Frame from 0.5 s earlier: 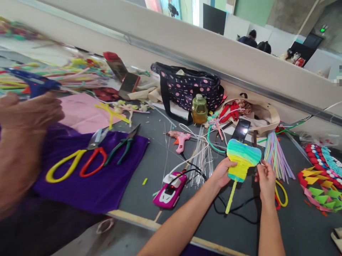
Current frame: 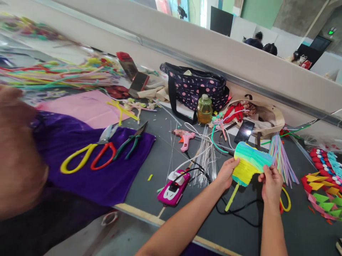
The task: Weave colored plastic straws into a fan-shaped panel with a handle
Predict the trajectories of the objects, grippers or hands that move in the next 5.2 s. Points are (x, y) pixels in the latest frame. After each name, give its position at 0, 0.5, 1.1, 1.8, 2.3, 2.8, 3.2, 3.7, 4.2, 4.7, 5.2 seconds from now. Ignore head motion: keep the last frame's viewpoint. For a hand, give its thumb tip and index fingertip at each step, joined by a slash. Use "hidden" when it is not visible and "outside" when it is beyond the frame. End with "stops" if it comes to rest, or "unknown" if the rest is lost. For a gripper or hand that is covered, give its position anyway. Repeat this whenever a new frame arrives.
woven straw fan with handle: (250, 163) (246, 161) (244, 158) (244, 156) (243, 155) (244, 154) (242, 152) (246, 153) (250, 153) (256, 164) (259, 169)
pink plastic straw: hidden hidden hidden hidden hidden hidden (290, 182) (267, 164) (253, 148) (266, 159) (275, 168)
left hand: (242, 159)/(244, 160) (240, 159)/(241, 158) (241, 162)/(242, 157) (240, 163)/(241, 156) (238, 162)/(240, 153) (238, 162)/(240, 153) (240, 163)/(240, 153) (244, 166)/(244, 155) (247, 171)/(248, 159) (252, 179)/(255, 165) (252, 189)/(256, 170)
right hand: (264, 165)/(267, 169) (261, 165)/(263, 169) (281, 170)/(279, 171) (275, 173)/(274, 177) (278, 175)/(277, 177) (283, 175)/(283, 181) (290, 195)/(290, 194) (250, 179)/(249, 184) (241, 171)/(245, 179) (277, 158)/(277, 158) (282, 162)/(280, 167)

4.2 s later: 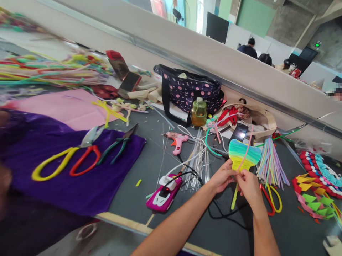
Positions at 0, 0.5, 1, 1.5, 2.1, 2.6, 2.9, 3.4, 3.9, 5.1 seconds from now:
woven straw fan with handle: (243, 156) (249, 167) (252, 172) (252, 171) (252, 170) (252, 170) (252, 170) (252, 170) (252, 170) (243, 157)
pink plastic straw: (246, 151) (259, 162) (267, 170) (265, 170) (265, 170) (266, 170) (265, 170) (265, 170) (264, 170) (253, 154)
left hand: (240, 174)/(242, 162) (245, 182)/(248, 168) (245, 192)/(249, 173) (244, 189)/(249, 172) (244, 185)/(246, 171) (244, 183)/(245, 170) (245, 184)/(246, 170) (245, 184)/(246, 170) (245, 184)/(246, 170) (239, 171)/(238, 158)
right hand: (235, 174)/(238, 182) (269, 161)/(269, 160) (274, 165)/(272, 169) (271, 166)/(269, 169) (273, 166)/(271, 170) (273, 166)/(271, 169) (271, 166)/(269, 168) (270, 166)/(269, 167) unknown

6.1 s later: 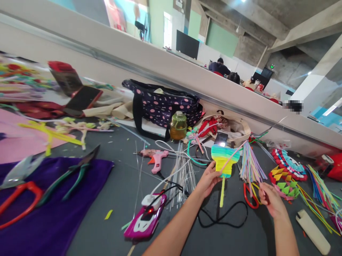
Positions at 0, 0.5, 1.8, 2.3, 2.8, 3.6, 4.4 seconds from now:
woven straw fan with handle: (225, 159) (226, 160) (225, 161) (228, 164) (230, 168) (233, 176) (233, 176)
pink plastic straw: (233, 156) (234, 156) (234, 156) (239, 160) (241, 165) (244, 170) (244, 173)
pink plastic straw: (260, 178) (255, 151) (217, 162) (220, 164) (223, 167) (226, 174) (225, 173)
left hand: (223, 173)/(222, 162) (225, 174)/(223, 162) (226, 171)/(223, 163) (229, 173)/(226, 168) (232, 178)/(228, 172) (234, 184)/(234, 176) (233, 179)/(221, 164)
right hand: (260, 184)/(264, 193) (255, 190)/(255, 192) (227, 181)/(224, 181) (235, 171)/(234, 175) (236, 169)/(235, 175) (242, 169)/(244, 166) (243, 170)/(244, 166)

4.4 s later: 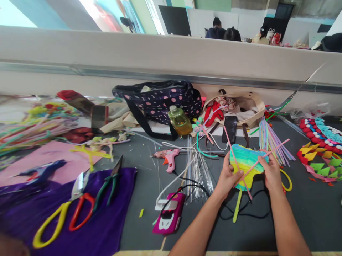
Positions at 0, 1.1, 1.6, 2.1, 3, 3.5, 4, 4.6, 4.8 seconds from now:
woven straw fan with handle: (246, 166) (239, 158) (236, 158) (237, 161) (238, 161) (245, 163) (245, 163) (242, 163) (240, 161)
pink plastic straw: (260, 160) (249, 156) (248, 152) (249, 158) (249, 157) (251, 165) (253, 164) (252, 160) (249, 160)
pink plastic straw: (237, 164) (231, 155) (229, 154) (233, 159) (268, 137) (273, 145) (274, 147) (276, 148) (266, 141)
left hand: (245, 172)/(232, 152) (241, 170)/(232, 155) (240, 170)/(235, 157) (241, 172)/(239, 159) (243, 174)/(241, 159) (246, 179)/(245, 164) (246, 181)/(246, 164) (246, 178)/(244, 162) (245, 177)/(243, 162)
right hand: (259, 157)/(260, 150) (245, 174)/(246, 179) (244, 175)/(244, 179) (260, 157)/(260, 158) (266, 148)/(269, 147) (265, 147)/(267, 149) (264, 148)/(267, 149) (273, 148)/(271, 145) (269, 157)/(267, 151)

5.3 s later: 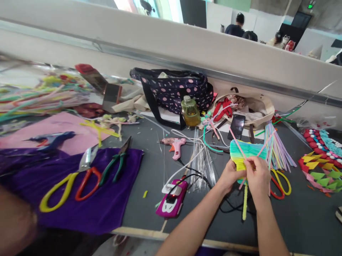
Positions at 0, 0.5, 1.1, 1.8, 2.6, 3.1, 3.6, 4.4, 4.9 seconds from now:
woven straw fan with handle: (246, 156) (246, 157) (246, 156) (242, 157) (239, 157) (239, 157) (241, 156) (238, 156) (233, 151)
pink plastic straw: (259, 153) (260, 152) (260, 151) (251, 154) (247, 155) (246, 156) (249, 155) (272, 162) hidden
pink plastic straw: (242, 152) (243, 154) (242, 157) (237, 156) (235, 156) (237, 157) (244, 154) (277, 160) hidden
left hand: (251, 173)/(247, 160) (250, 173)/(245, 158) (249, 174)/(246, 159) (244, 164)/(243, 159) (242, 161)/(241, 156) (240, 160)/(239, 156) (239, 158)/(240, 155) (236, 156)/(235, 154) (233, 158)/(228, 149)
right hand: (247, 160)/(247, 161) (246, 161)/(244, 156) (248, 165)/(241, 156) (250, 167)/(244, 159) (249, 174)/(247, 175) (245, 175)/(246, 174) (246, 168)/(248, 172) (278, 157)/(278, 158) (277, 122)/(276, 123)

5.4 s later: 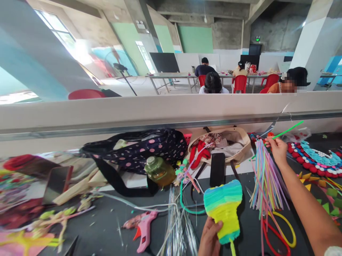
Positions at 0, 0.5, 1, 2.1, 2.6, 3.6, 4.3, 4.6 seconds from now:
woven straw fan with handle: (224, 209) (223, 220) (220, 228) (225, 224) (222, 221) (231, 234) (220, 241) (220, 238)
green stem with orange flowers: (275, 137) (282, 136) (248, 188) (231, 194) (231, 194) (231, 194) (231, 194) (233, 197)
left hand: (224, 222)/(219, 205) (222, 234)/(219, 218) (220, 240)/(215, 223) (215, 233)/(215, 225) (219, 235)/(210, 217) (217, 239)/(224, 233) (206, 239)/(212, 240) (205, 237)/(212, 237)
right hand: (269, 138)/(267, 138) (282, 129)/(280, 129) (250, 175)/(251, 172) (236, 231)/(237, 230) (241, 222)/(241, 212) (244, 220)/(246, 219) (245, 202)/(248, 198) (241, 201)/(245, 201)

